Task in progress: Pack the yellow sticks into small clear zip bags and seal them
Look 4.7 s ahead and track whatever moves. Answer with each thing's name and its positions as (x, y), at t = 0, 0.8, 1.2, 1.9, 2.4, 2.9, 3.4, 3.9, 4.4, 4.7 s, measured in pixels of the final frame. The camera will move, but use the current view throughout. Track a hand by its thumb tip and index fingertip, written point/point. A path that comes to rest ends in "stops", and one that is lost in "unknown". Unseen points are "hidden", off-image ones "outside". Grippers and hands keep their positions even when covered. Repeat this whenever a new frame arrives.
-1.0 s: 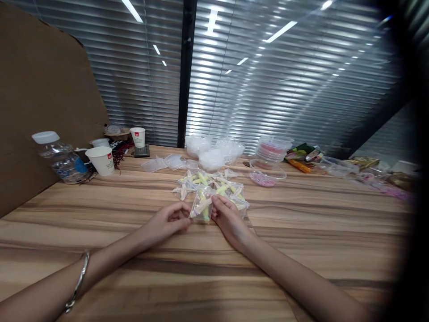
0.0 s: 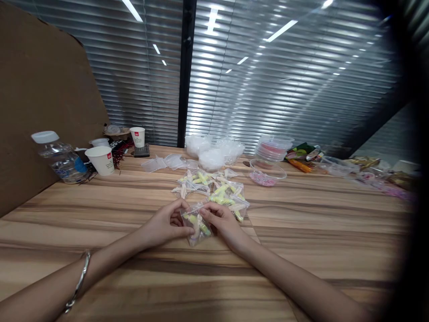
left hand: (194, 232)/(189, 216) (194, 229)/(190, 216) (195, 230)/(189, 221) (194, 227)/(189, 217) (194, 225)/(188, 222) (194, 226)/(187, 227) (192, 219)/(190, 220) (192, 224)/(189, 218) (190, 221)/(189, 223) (190, 218)/(189, 218)

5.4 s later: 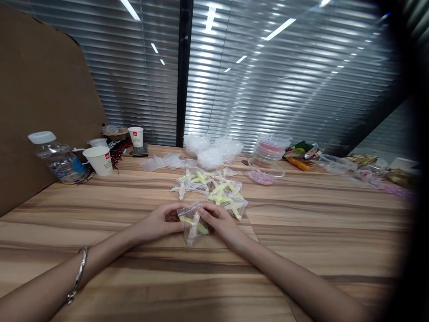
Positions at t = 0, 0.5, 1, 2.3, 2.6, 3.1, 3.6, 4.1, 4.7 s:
clear zip bag filled with crossed yellow and cream sticks: (194, 224) (192, 229) (192, 227) (193, 227) (193, 228) (192, 228) (191, 229) (192, 235) (188, 236)
left hand: (189, 226)/(197, 209) (190, 230)/(199, 215) (190, 217)/(195, 214) (187, 212)/(187, 200) (188, 213)/(187, 201) (188, 213)/(186, 203) (188, 213)/(183, 205) (191, 218)/(189, 209) (192, 218)/(190, 211)
right hand: (199, 210)/(192, 212) (198, 214)/(193, 218) (197, 214)/(193, 218) (198, 211)/(196, 217) (198, 212)/(196, 219) (198, 212)/(197, 221) (198, 212)/(201, 222) (194, 217)/(197, 223) (193, 220)/(192, 223)

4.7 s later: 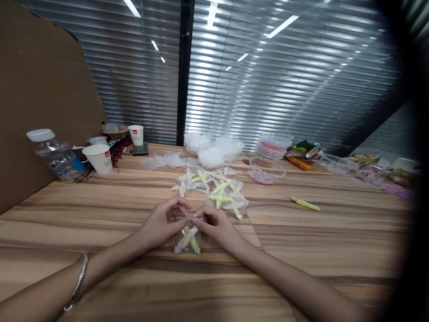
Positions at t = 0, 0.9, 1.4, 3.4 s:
clear zip bag filled with crossed yellow and cream sticks: (188, 236) (191, 230) (193, 237) (217, 202)
left hand: (192, 217)/(190, 210) (188, 211)/(186, 205) (194, 221)/(192, 225) (184, 220)/(193, 200)

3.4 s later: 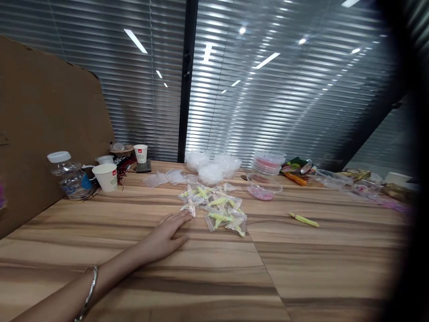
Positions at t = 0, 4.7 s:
left hand: (187, 238)/(195, 217) (184, 249)/(198, 238)

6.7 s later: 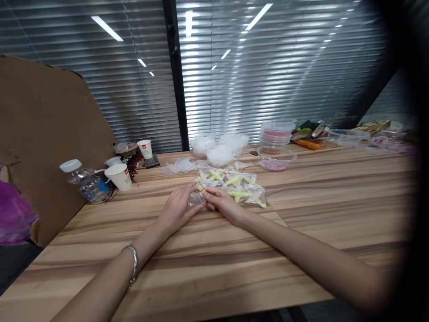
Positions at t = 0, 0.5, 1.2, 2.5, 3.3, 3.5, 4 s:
right hand: (205, 193)/(203, 199) (207, 193)/(204, 192) (210, 189)/(210, 184) (206, 193)/(203, 187) (207, 193)/(207, 187) (206, 193)/(206, 187) (206, 194)/(203, 186)

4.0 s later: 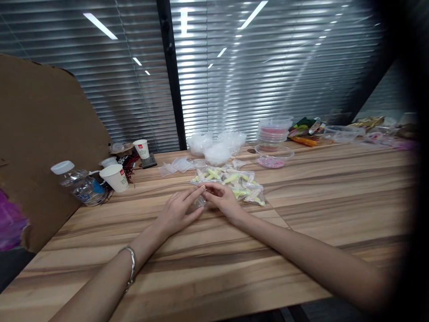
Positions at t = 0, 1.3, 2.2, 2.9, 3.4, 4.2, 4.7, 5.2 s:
yellow stick: hidden (198, 197) (199, 197) (199, 197) (201, 193) (205, 189) (208, 185) (212, 183)
small clear zip bag: (199, 202) (199, 202) (199, 203) (199, 203) (199, 199) (192, 208) (191, 207) (189, 206)
left hand: (201, 209)/(206, 189) (201, 211)/(201, 187) (201, 211)/(203, 190) (201, 211)/(203, 191) (201, 205)/(197, 190) (192, 192)/(206, 192) (194, 196)/(205, 195) (192, 196)/(201, 189)
right hand: (204, 193)/(200, 186) (203, 194)/(200, 187) (203, 194)/(200, 188) (203, 194)/(200, 189) (205, 190)/(204, 186) (213, 183)/(211, 182) (218, 178)/(219, 181) (220, 177)/(224, 182)

